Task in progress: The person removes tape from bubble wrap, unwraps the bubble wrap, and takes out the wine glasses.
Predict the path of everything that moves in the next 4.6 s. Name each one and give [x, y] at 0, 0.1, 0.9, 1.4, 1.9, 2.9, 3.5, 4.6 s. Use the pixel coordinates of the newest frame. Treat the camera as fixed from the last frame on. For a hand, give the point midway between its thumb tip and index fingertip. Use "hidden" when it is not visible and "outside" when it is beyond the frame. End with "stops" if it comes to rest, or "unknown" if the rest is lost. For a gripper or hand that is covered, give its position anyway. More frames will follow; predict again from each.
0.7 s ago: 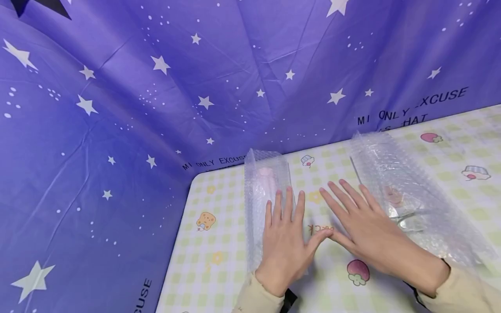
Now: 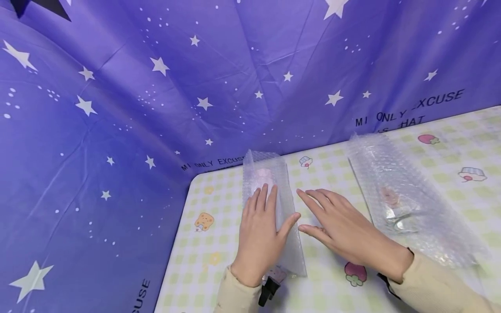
clear bubble wrap sheet: [280, 207] [280, 207] [280, 207] [269, 219] stops
left hand: [292, 199] [285, 198] [261, 201] [264, 205] stops
right hand: [305, 210] [301, 209] [277, 199] [271, 199] [274, 199] [278, 199] [286, 197] [283, 197]

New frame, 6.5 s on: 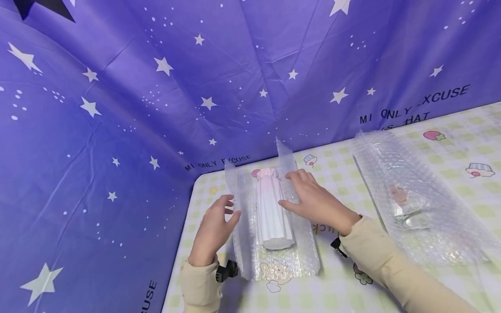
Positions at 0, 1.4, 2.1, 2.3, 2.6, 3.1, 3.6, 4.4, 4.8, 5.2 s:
clear bubble wrap sheet: [274, 221] [281, 221] [284, 221] stops
left hand: [243, 206] [224, 226] [217, 229] [215, 227] [218, 222] [229, 210] [247, 200] [260, 200] [265, 200] [270, 199]
right hand: [289, 189] [337, 184] [342, 185] [341, 182] [333, 176] [317, 177] [307, 182] [295, 192] [297, 193] [292, 197]

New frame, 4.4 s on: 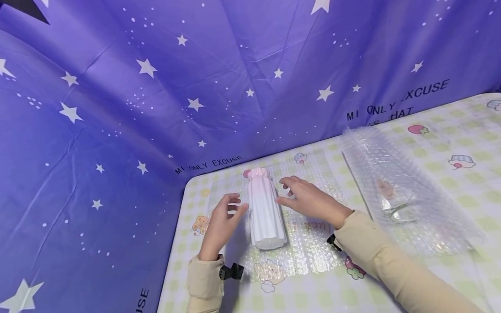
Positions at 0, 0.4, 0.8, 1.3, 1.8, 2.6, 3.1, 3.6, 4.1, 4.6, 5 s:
pink and white ribbed vase: [266, 209] [266, 209] [266, 209] [265, 209] [265, 210] [261, 202] [258, 196] [254, 193] [249, 187] stops
left hand: [251, 200] [255, 200] [260, 199] [261, 198] [262, 199] [258, 193] [253, 190] [250, 189] [246, 187] stops
right hand: [285, 191] [288, 192] [283, 195] [277, 198] [277, 197] [274, 192] [273, 189] [269, 187] [264, 185] stops

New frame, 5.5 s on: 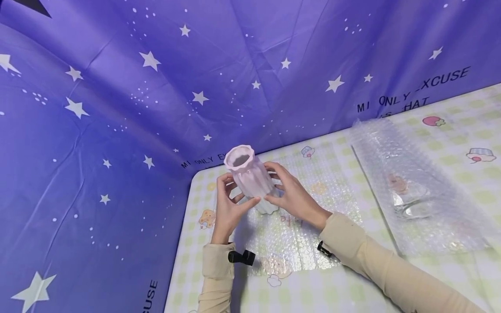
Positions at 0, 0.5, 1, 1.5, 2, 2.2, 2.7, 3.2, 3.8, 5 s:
left hand: [253, 187] [250, 187] [240, 183] [235, 172] [248, 155] [271, 150] [333, 146] [380, 147] [400, 158] [393, 167]
right hand: [270, 183] [271, 185] [273, 179] [280, 175] [306, 167] [321, 163] [366, 159] [427, 142] [420, 154] [407, 164]

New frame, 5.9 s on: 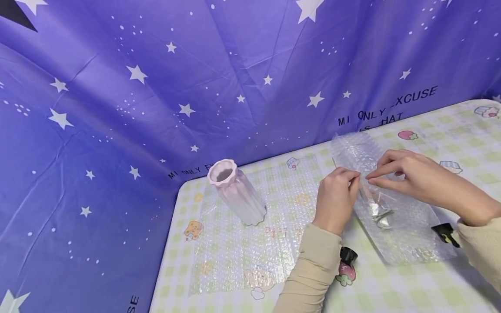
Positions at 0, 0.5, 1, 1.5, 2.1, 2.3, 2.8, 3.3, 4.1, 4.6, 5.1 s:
left hand: [367, 175] [363, 175] [365, 173] [365, 175] [363, 173] [364, 172] [363, 172] [365, 172] [368, 170] [363, 171] [353, 170]
right hand: [379, 184] [377, 185] [378, 185] [376, 186] [375, 185] [377, 174] [377, 181] [380, 173] [379, 165] [377, 170] [373, 176]

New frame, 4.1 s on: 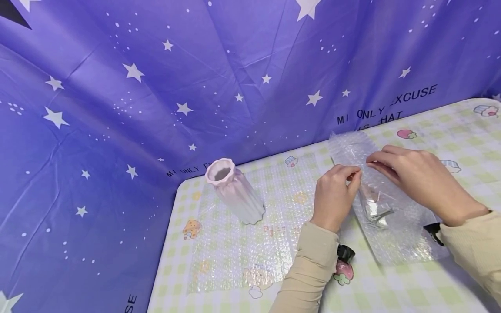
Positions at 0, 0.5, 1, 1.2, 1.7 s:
left hand: [367, 170] [362, 171] [351, 170] [344, 168] [343, 170]
right hand: [378, 164] [376, 170] [372, 175] [372, 178] [387, 172]

